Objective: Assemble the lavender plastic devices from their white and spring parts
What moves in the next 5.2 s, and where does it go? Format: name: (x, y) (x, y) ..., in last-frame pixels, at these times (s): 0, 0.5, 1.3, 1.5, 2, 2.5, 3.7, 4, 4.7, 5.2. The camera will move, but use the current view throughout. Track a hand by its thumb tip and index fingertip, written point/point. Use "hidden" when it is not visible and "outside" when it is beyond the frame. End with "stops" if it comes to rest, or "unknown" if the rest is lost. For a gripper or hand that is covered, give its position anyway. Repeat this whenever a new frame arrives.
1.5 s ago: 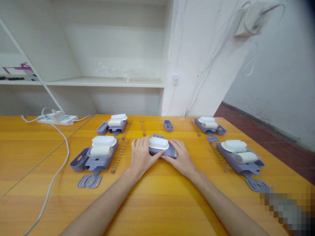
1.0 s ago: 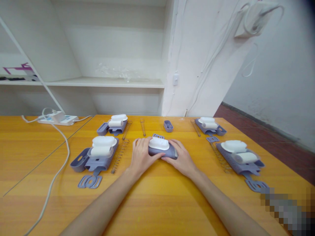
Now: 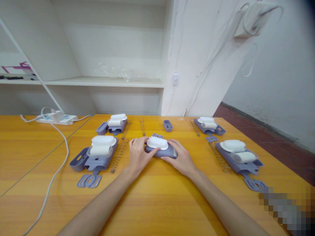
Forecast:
lavender housing with white brush: (160, 147) (161, 147) (162, 146) (163, 146) (162, 149) (162, 149) (162, 153) stops
metal coil spring: (142, 126) (142, 126) (142, 126) (142, 126) (142, 126) (142, 126) (142, 126) (142, 126) (143, 127) (165, 135)
left hand: (158, 148)/(151, 140) (161, 150)/(153, 141) (160, 154)/(152, 144) (160, 153)/(153, 144) (156, 145)/(152, 145) (149, 141)/(148, 145) (139, 137)/(145, 135) (146, 141)/(148, 135) (141, 137)/(142, 138) (159, 159)/(162, 157)
right hand: (164, 157)/(166, 141) (164, 156)/(169, 139) (165, 156)/(170, 138) (165, 156)/(170, 139) (167, 153)/(170, 138) (174, 144)/(171, 140) (177, 143)/(171, 140) (179, 142)/(173, 141) (180, 143)/(174, 140) (170, 156)/(164, 144)

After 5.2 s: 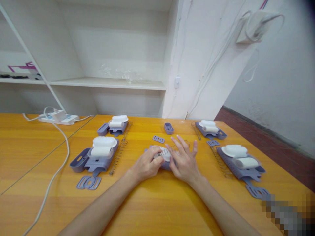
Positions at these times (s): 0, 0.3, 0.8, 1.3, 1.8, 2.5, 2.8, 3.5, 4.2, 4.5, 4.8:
lavender housing with white brush: (165, 159) (165, 159) (165, 159) (165, 159) (165, 159) (166, 146) (166, 140) stops
metal coil spring: (167, 138) (183, 144) (187, 169) (180, 146) (183, 142) (176, 146) (171, 152) (180, 149) (178, 158) (183, 151) (182, 150)
slotted lavender plate: (159, 139) (159, 139) (159, 139) (157, 141) (151, 135) (146, 132) (153, 135) (160, 154) stops
left hand: (160, 163)/(163, 160) (146, 139)/(147, 136) (153, 140)/(155, 134) (154, 143)/(152, 142) (146, 141)/(150, 135) (145, 136)/(145, 128) (152, 138)/(153, 131) (161, 155)/(161, 149) (160, 150)/(160, 146) (159, 149)/(159, 148) (161, 152)/(161, 147)
right hand: (172, 160)/(165, 147) (183, 151)/(191, 135) (181, 156)/(180, 153) (183, 156)/(182, 145) (181, 162)/(179, 147) (171, 154)/(170, 143) (169, 157)/(168, 143) (176, 150)/(172, 151) (166, 156)/(165, 151) (167, 153)/(169, 147) (168, 153)/(169, 153)

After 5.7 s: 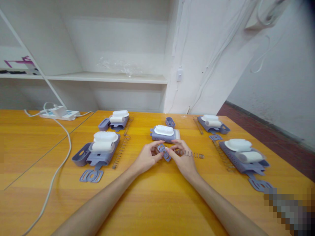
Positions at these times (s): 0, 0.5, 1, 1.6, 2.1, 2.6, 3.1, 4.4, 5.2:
metal coil spring: (187, 153) (181, 156) (181, 156) (180, 157) (178, 155) (180, 152) (180, 151) (178, 150) (180, 157)
slotted lavender plate: (164, 153) (161, 150) (162, 151) (160, 149) (161, 149) (162, 148) (161, 147) (160, 149) (162, 154)
left hand: (166, 154)/(165, 143) (163, 149)/(162, 141) (162, 145)/(156, 143) (163, 147)/(160, 141) (164, 150)/(163, 142) (164, 152)/(162, 141) (163, 151)/(162, 141) (163, 151)/(162, 140) (165, 154)/(165, 143)
right hand: (168, 148)/(170, 144) (164, 154)/(164, 147) (164, 153)/(167, 153) (165, 153)/(165, 150) (163, 155)/(165, 148) (165, 153)/(166, 143) (165, 152)/(167, 143) (164, 153)/(164, 146) (164, 153)/(165, 148)

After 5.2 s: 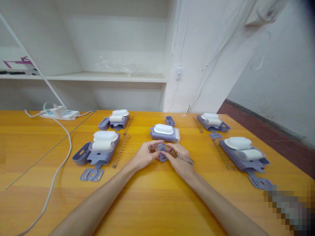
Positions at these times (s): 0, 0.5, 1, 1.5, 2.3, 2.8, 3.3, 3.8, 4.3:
metal coil spring: (179, 155) (179, 151) (179, 150) (179, 148) (174, 147) (169, 142) (169, 144) (168, 145) (162, 139)

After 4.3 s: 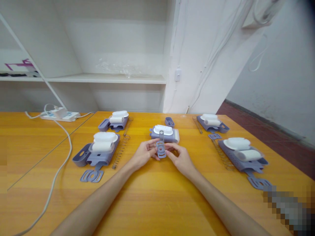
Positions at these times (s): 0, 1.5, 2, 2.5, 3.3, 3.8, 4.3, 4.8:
metal coil spring: (161, 140) (163, 148) (162, 152) (162, 151) (169, 147) (175, 145) (180, 145) (170, 136)
slotted lavender plate: (161, 150) (161, 154) (160, 155) (162, 153) (162, 151) (162, 148) (161, 151) (156, 144)
left hand: (163, 148)/(161, 139) (164, 153)/(165, 143) (163, 153)/(165, 145) (163, 153)/(164, 143) (162, 151)/(162, 141) (162, 150)/(161, 141) (165, 156)/(165, 143) (158, 143)/(157, 137)
right hand: (166, 152)/(163, 146) (166, 151)/(163, 152) (165, 152)/(162, 153) (165, 150)/(163, 150) (165, 149)/(164, 153) (163, 152)/(165, 142) (164, 150)/(165, 150) (173, 145)/(173, 147)

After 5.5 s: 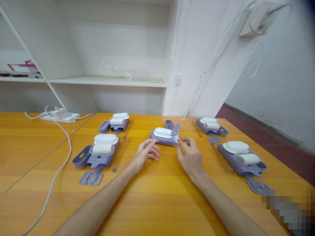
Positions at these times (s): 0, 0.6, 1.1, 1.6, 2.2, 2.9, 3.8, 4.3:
metal coil spring: (184, 140) (180, 122) (180, 121) (179, 128) (182, 133) (182, 135) (184, 133) (174, 143)
slotted lavender plate: (176, 130) (172, 120) (172, 120) (175, 120) (181, 123) (188, 128) (190, 125) (184, 135)
lavender oval end cap: (169, 124) (169, 124) (169, 125) (167, 131) (159, 148) (162, 149) (163, 150) (163, 152)
left hand: (155, 141)/(159, 142) (159, 145)/(160, 146) (159, 145)/(159, 146) (162, 149)/(158, 139) (165, 155)/(161, 146) (167, 156)/(164, 146) (168, 158)/(165, 148) (168, 160)/(165, 150)
right hand: (180, 145)/(177, 140) (176, 128)/(176, 128) (174, 127)/(178, 128) (174, 133)/(173, 136) (182, 142)/(181, 131) (175, 141)/(175, 136) (175, 140)/(178, 138) (169, 145)/(172, 142)

